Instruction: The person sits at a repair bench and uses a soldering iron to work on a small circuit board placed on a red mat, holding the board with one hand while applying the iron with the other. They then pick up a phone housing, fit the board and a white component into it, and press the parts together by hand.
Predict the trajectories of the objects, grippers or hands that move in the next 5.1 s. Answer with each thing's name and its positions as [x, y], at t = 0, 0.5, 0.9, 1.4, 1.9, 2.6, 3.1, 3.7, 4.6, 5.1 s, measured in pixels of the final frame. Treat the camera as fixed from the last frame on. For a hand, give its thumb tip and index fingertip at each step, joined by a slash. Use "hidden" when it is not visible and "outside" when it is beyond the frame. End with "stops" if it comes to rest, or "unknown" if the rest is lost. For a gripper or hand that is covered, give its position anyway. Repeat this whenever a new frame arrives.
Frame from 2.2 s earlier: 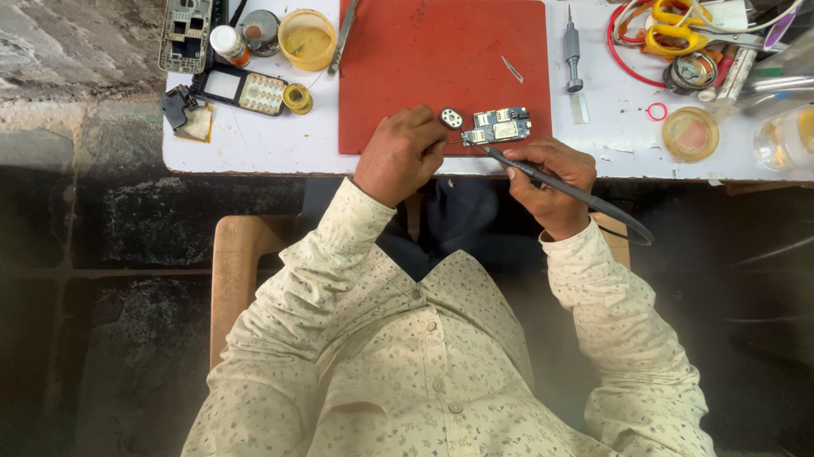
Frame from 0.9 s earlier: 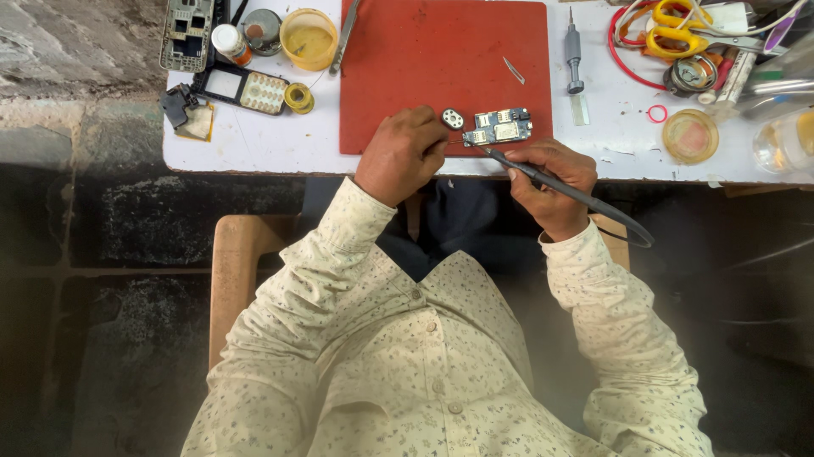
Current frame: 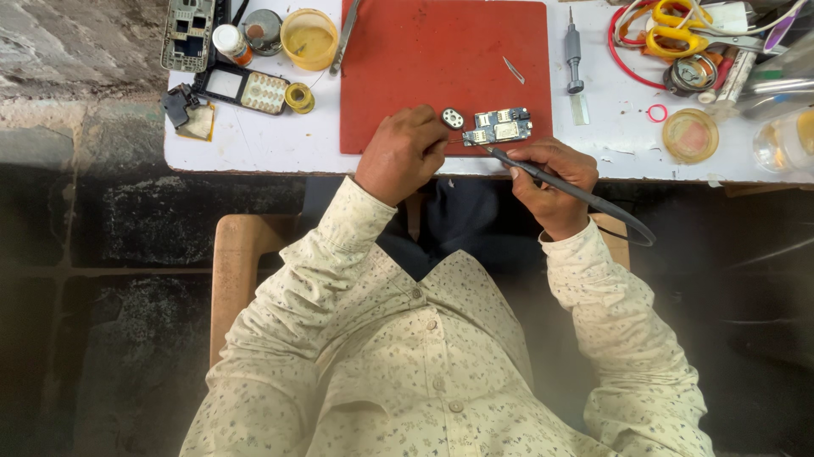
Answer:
black soldering iron: [558, 184] [555, 183] [557, 183] [558, 183] [554, 184] [558, 183] [560, 176] [530, 146] stops
right hand: [516, 164]/[515, 151] [512, 164]/[512, 150] [513, 163]/[512, 150] [514, 165]/[513, 152] [510, 168]/[510, 154] [514, 166]/[515, 153] [525, 158]/[526, 146] [499, 147]/[504, 118] [498, 145]/[513, 120] [497, 142]/[515, 121]

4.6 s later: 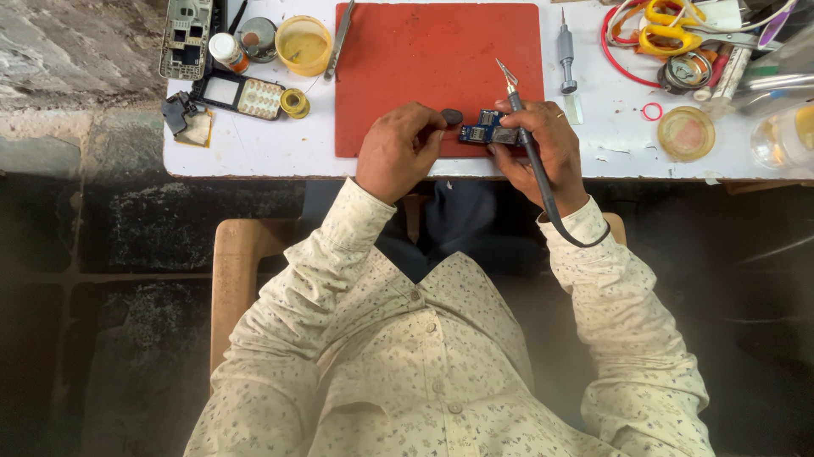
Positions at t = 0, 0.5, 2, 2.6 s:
black soldering iron: [530, 145] [531, 146] [528, 148] [568, 143]
right hand: [493, 146]/[507, 121] [492, 143]/[509, 122] [494, 143]/[506, 124] [547, 140]/[545, 110]

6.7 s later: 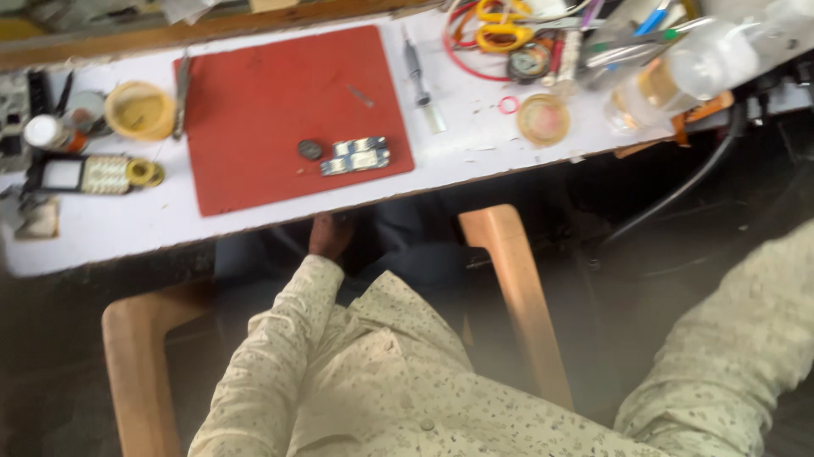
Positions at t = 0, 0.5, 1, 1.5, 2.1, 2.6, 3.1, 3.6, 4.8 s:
phone circuit board with attached screen and speaker: [355, 156] [355, 156] [364, 151] [370, 144] [389, 128] [389, 126] [400, 111] [404, 105] [407, 122]
small black plastic housing piece: [15, 207] [15, 207] [15, 207] [15, 207] [15, 207] [28, 200] outside [210, 149] [334, 113]
left hand: [365, 202]/[357, 184] [356, 236]/[356, 226] [339, 237]/[336, 214] [334, 234]/[337, 216] [308, 233]/[310, 226] [58, 185]/outside [32, 172]/outside [245, 149]/[215, 124] [340, 113]/[332, 83]

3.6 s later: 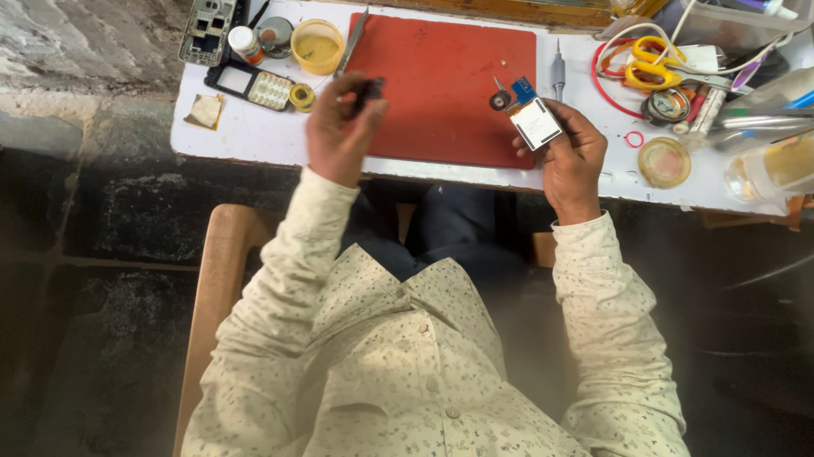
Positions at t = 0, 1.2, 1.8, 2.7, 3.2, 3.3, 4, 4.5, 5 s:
phone circuit board with attached screen and speaker: [533, 112] [532, 128] [534, 124] [511, 126] [495, 132] [495, 134] [492, 125] stops
small black plastic housing piece: [365, 95] [476, 98] [477, 102] [520, 115] [523, 120] [523, 122] [552, 106] [545, 89] [539, 95]
left hand: [379, 108]/[361, 79] [469, 102]/[472, 74] [466, 103]/[468, 85] [516, 135]/[511, 117] [488, 116]/[503, 120] [492, 119]/[506, 123] [491, 109]/[508, 113] [488, 111]/[502, 104] [490, 118]/[502, 104]
right hand: [548, 121]/[540, 104] [541, 121]/[542, 103] [541, 121]/[544, 107] [508, 143]/[522, 123] [523, 135]/[537, 111] [521, 136]/[533, 113] [555, 118]/[579, 96] [555, 95]/[558, 71] [558, 99]/[562, 86]

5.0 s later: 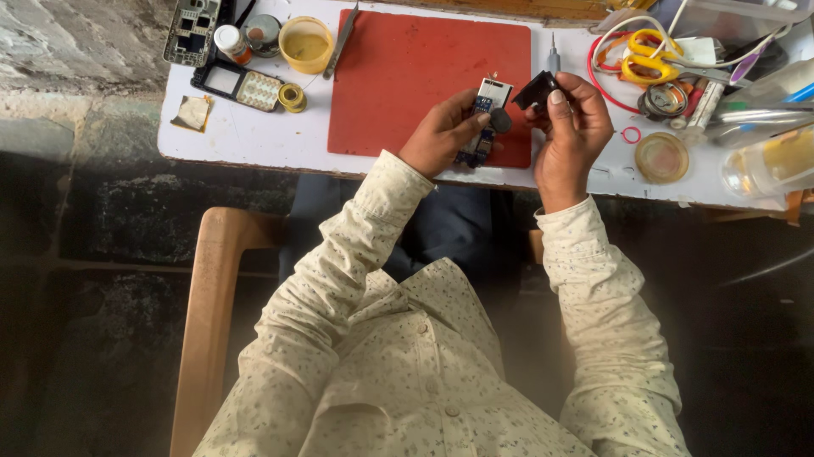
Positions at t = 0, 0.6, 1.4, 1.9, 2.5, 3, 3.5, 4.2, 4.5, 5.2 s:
small black plastic housing piece: [534, 91] [532, 85] [513, 96] [504, 102] [500, 103] [497, 101] [498, 100] [493, 98] [493, 97] [526, 97]
left hand: [485, 115]/[497, 100] [486, 118]/[505, 105] [485, 123]/[505, 95] [486, 126]/[499, 91] [483, 113]/[503, 104] [482, 112]/[497, 106] [481, 110]/[500, 100] [479, 109]/[482, 86] [478, 108]/[480, 87] [490, 121]/[496, 101]
right hand: [554, 95]/[558, 82] [542, 103]/[556, 74] [527, 107]/[538, 84] [515, 113]/[522, 91] [513, 115]/[520, 88] [512, 113]/[517, 90] [509, 116]/[517, 90] [494, 130]/[519, 108] [488, 132]/[508, 117] [539, 101]/[548, 94]

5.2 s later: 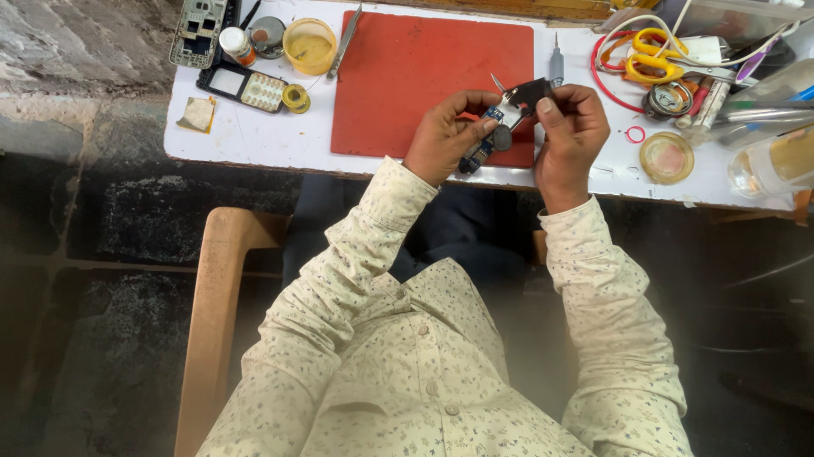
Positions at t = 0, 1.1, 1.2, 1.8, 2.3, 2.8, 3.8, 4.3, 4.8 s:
small black plastic housing piece: [529, 96] [563, 88] [557, 91] [521, 103] [511, 112] [515, 109] stops
left hand: [493, 121]/[499, 101] [488, 117]/[493, 102] [488, 117]/[493, 102] [491, 121]/[502, 103] [493, 122]/[501, 104] [494, 120]/[500, 106] [489, 118]/[494, 114] stops
right hand: [542, 100]/[551, 94] [579, 95]/[581, 86] [569, 97]/[573, 84] [535, 106]/[541, 97] [524, 111]/[527, 102] [533, 109]/[533, 102] [538, 110]/[540, 104] [534, 109]/[536, 101] [540, 106]/[541, 100]

